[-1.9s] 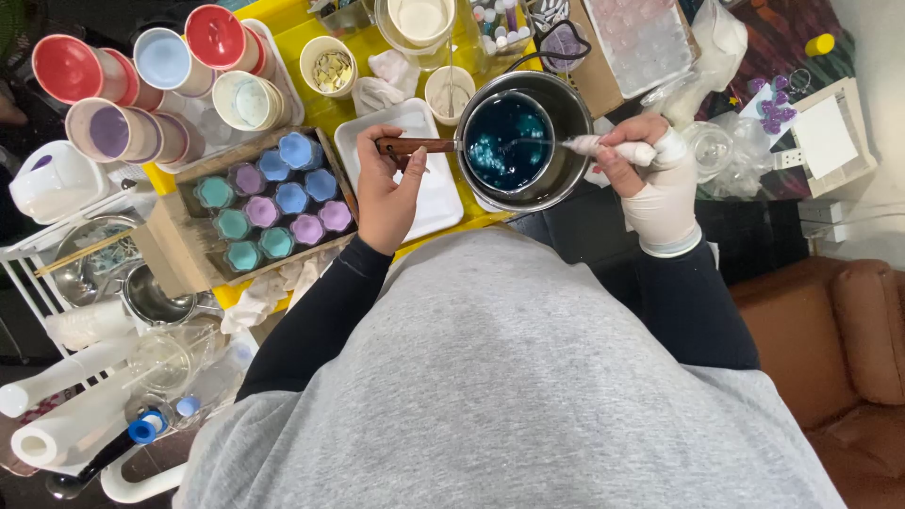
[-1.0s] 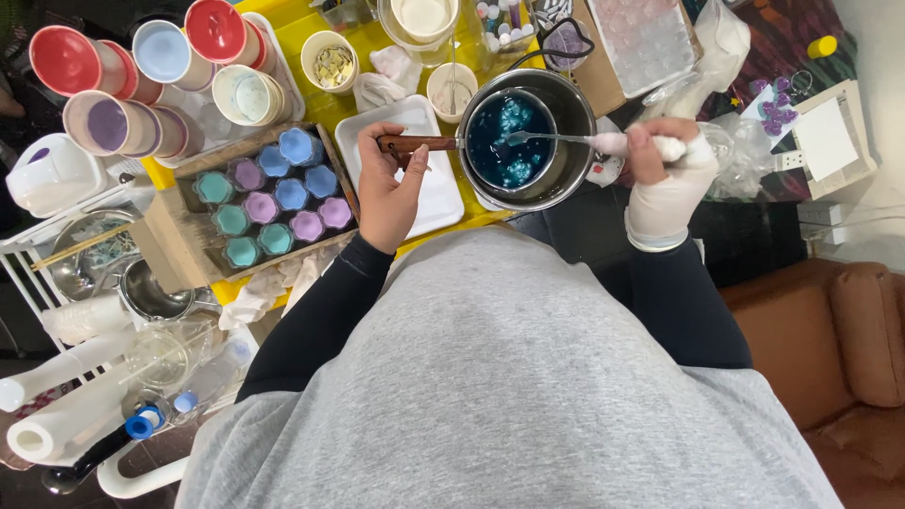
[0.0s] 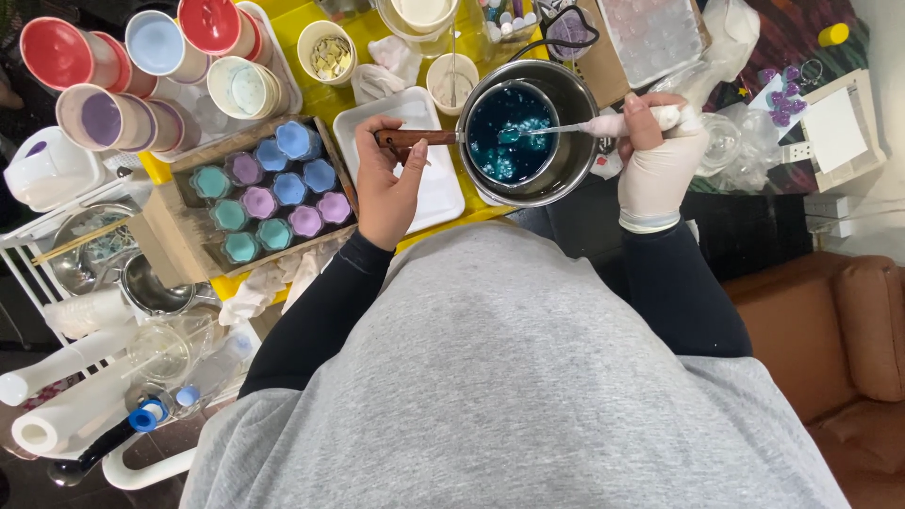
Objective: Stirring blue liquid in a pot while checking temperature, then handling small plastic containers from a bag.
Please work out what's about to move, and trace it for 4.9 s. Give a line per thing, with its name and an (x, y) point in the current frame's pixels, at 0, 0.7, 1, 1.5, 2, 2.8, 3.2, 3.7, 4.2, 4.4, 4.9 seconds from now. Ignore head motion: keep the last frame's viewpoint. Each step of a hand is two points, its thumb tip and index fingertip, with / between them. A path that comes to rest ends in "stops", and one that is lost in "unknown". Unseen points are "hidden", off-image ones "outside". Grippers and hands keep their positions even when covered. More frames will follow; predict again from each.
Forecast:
metal stirring spoon with wrapped handle: (594, 126) (598, 132) (598, 132) (591, 120) (602, 127) (574, 135) (577, 126) (576, 129) (575, 137) (587, 143) (607, 130)
right hand: (634, 103)/(637, 106) (639, 115)/(638, 120) (640, 121)/(647, 126) (636, 100)/(633, 108) (650, 110)/(650, 119) (599, 125)/(603, 123) (597, 136)/(607, 135) (611, 112)/(612, 111) (598, 153)/(611, 140) (610, 159)/(621, 148) (644, 117)/(659, 117)

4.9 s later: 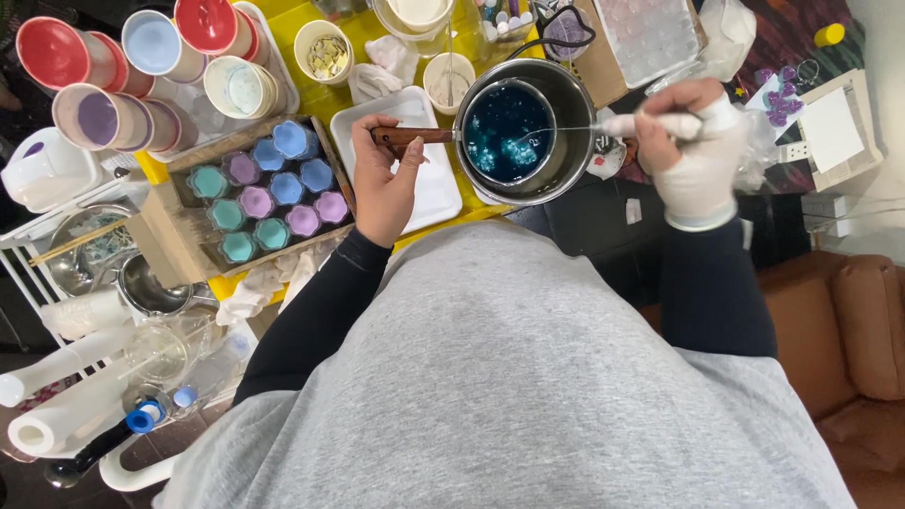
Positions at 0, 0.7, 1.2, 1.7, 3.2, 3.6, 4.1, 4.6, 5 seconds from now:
metal stirring spoon with wrapped handle: (605, 127) (607, 108) (568, 127) (585, 131) (563, 110) (555, 109) (549, 109) stops
left hand: (419, 144)/(395, 123) (419, 141)/(395, 119) (419, 142)/(393, 121) (417, 141)/(392, 118) (414, 144)/(388, 120) (414, 146)/(388, 119) (414, 147)/(385, 116) (411, 145)/(372, 107) (412, 149)/(368, 108)
right hand: (641, 114)/(656, 114) (646, 75)/(652, 76) (592, 138)/(612, 123) (610, 157)/(618, 147) (590, 92)/(608, 78) (567, 92)/(583, 69) (568, 88)/(578, 77) (575, 93)/(587, 74) (571, 97)/(584, 76)

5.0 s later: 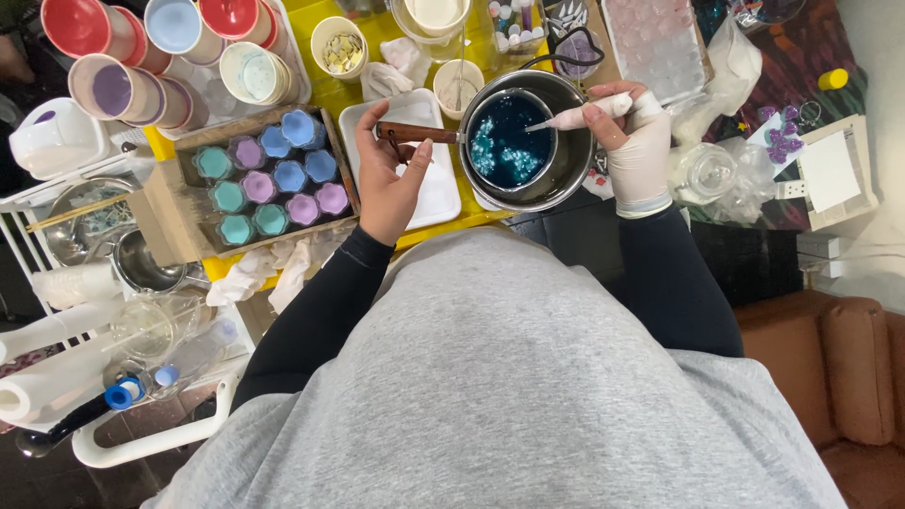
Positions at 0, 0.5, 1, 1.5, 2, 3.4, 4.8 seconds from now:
metal stirring spoon with wrapped handle: (563, 120) (565, 127) (563, 136) (563, 137) (563, 135) (593, 117) (593, 117)
left hand: (427, 147)/(387, 103) (425, 152)/(388, 111) (429, 153)/(396, 112) (429, 154)/(398, 115) (430, 155)/(401, 115) outside outside
right hand: (588, 111)/(601, 92) (591, 155)/(601, 141) (578, 179)/(593, 151) (579, 167)/(592, 148) (577, 167)/(595, 133) (659, 159)/(666, 162) (661, 153)/(666, 154)

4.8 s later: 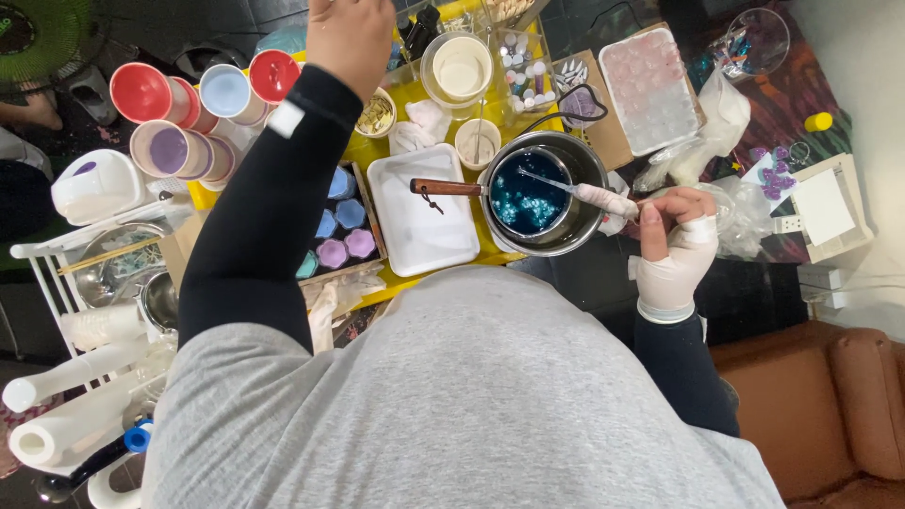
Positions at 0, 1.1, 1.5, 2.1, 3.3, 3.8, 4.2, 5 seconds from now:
small blue dye bottle: hidden (546, 239) (544, 239) (566, 195) (558, 196) stops
small black bottle cap: hidden hidden (529, 240) (437, 209) (444, 213) stops
left hand: (375, 31)/(376, 21) (529, 254)/(539, 232) (528, 254)/(527, 237) (438, 217)/(432, 202) (445, 219)/(441, 208) stops
right hand: (647, 208)/(651, 210) (552, 240)/(556, 226) (548, 242)/(552, 227) (554, 206)/(565, 181) (536, 202)/(553, 187) stops

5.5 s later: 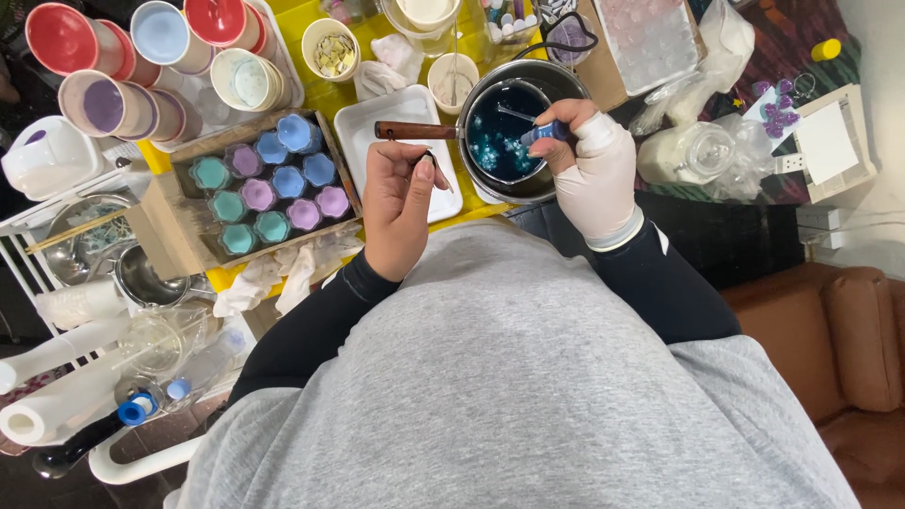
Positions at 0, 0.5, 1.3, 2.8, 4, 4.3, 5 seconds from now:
metal stirring spoon with wrapped handle: (534, 120) (534, 120) (534, 120) (534, 120) (554, 143) (533, 136) (555, 158)
small blue dye bottle: (546, 133) (563, 122) (527, 165) hidden hidden hidden hidden
small black bottle cap: (427, 158) (467, 146) (506, 166) hidden hidden hidden hidden
left hand: (428, 165)/(423, 156) (470, 158)/(462, 137) (508, 180)/(499, 161) unknown
right hand: (523, 142)/(542, 122) (578, 117)/(574, 104) (542, 171)/(544, 160) (609, 156)/(631, 148) (554, 157)/(565, 135) (535, 151)/(546, 131) (567, 177)/(578, 166)

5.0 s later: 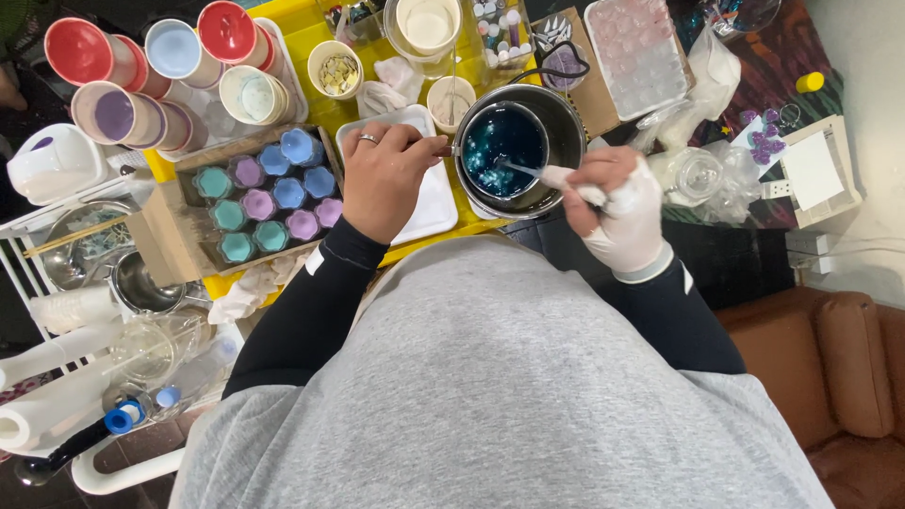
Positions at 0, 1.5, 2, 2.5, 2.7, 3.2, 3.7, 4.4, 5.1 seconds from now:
metal stirring spoon with wrapped handle: (552, 175) (553, 162) (554, 149) (552, 179) (555, 158) (557, 174) (524, 162) (528, 185) (543, 177)
right hand: (563, 192)/(573, 182) (564, 173)/(574, 166) (572, 166)/(586, 158) (574, 184)/(587, 179) (572, 165)/(584, 159) (566, 174)/(577, 180) (531, 182)/(537, 171) (537, 197)/(543, 192) (552, 181)/(563, 183)

